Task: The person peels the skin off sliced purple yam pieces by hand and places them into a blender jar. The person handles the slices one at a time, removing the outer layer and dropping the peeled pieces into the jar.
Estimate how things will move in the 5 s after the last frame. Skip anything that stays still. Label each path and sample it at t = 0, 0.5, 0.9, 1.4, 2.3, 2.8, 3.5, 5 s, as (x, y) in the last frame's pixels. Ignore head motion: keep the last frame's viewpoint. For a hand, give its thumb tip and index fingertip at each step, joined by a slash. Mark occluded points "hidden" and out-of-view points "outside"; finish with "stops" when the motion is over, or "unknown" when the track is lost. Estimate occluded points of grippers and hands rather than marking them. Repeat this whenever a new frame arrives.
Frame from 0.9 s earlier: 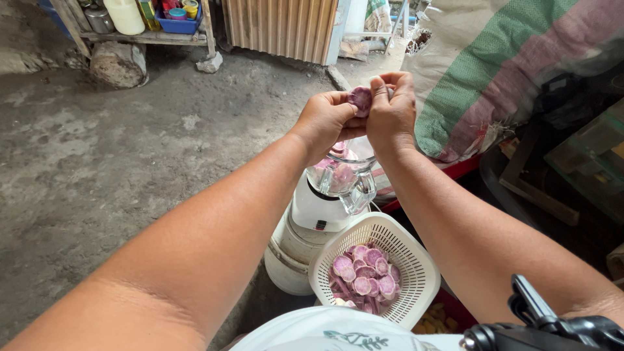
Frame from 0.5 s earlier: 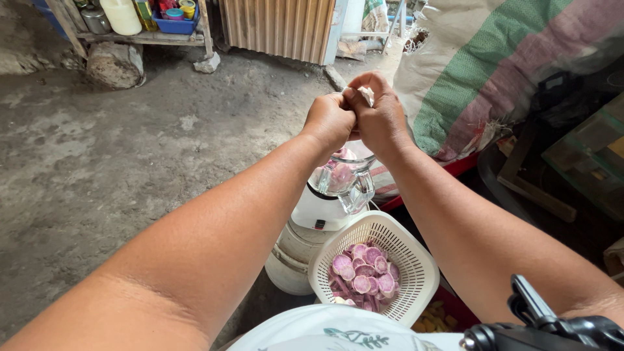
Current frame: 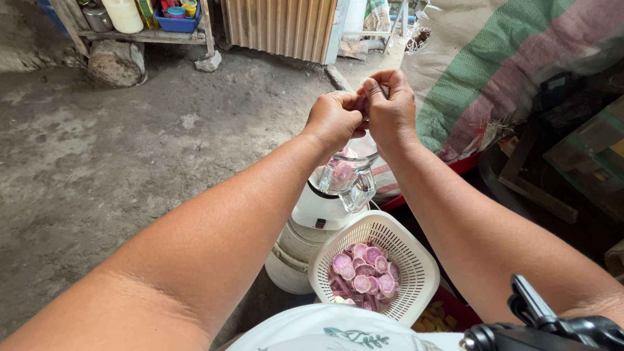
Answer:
round purple yam slice: (363, 105) (361, 103) (360, 102) (360, 94) (365, 100) (353, 86) (352, 101) (363, 103)
crumpled white tissue: (366, 88) (364, 81) (363, 76) (371, 75) (374, 77) (369, 75) (355, 85) (397, 87)
left hand: (364, 116)/(374, 109) (364, 110)/(365, 107) (360, 108)/(361, 102) (357, 101)/(355, 97) (361, 95)/(363, 98) (348, 89)/(346, 87) (348, 84)/(362, 98) (347, 85)/(377, 101)
right hand: (369, 82)/(371, 82) (358, 84)/(360, 75) (366, 77)/(360, 78) (376, 73)/(366, 78) (377, 75)/(369, 84) (368, 76)/(364, 86) (357, 87)/(351, 75) (401, 81)/(405, 68)

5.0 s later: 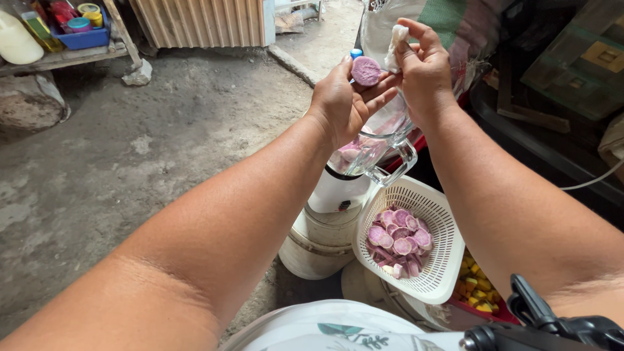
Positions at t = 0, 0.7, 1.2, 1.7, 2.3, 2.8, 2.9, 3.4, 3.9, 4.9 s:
round purple yam slice: (366, 71) (352, 70) (345, 82) (345, 86) (345, 83) (346, 91) (345, 91) (349, 86) (347, 88) (355, 80)
crumpled white tissue: (396, 47) (377, 55) (348, 72) (344, 78) (350, 78) (348, 91) (346, 91) (349, 78) (350, 75) (367, 61)
left hand: (346, 57)/(379, 66) (337, 50)/(362, 60) (326, 48)/(368, 65) (326, 46)/(363, 74) (315, 43)/(361, 70) (304, 44)/(365, 75) (304, 45)/(363, 76) (308, 46)/(369, 71) (300, 48)/(367, 73) (292, 55)/(368, 69)
right hand: (399, 39)/(398, 26) (390, 45)/(395, 32) (357, 72)/(351, 63) (347, 79)/(352, 76) (353, 76)/(350, 69) (356, 92)/(352, 85) (357, 92)/(353, 85) (358, 78)/(357, 75) (356, 74)/(354, 70) (367, 59)/(366, 60)

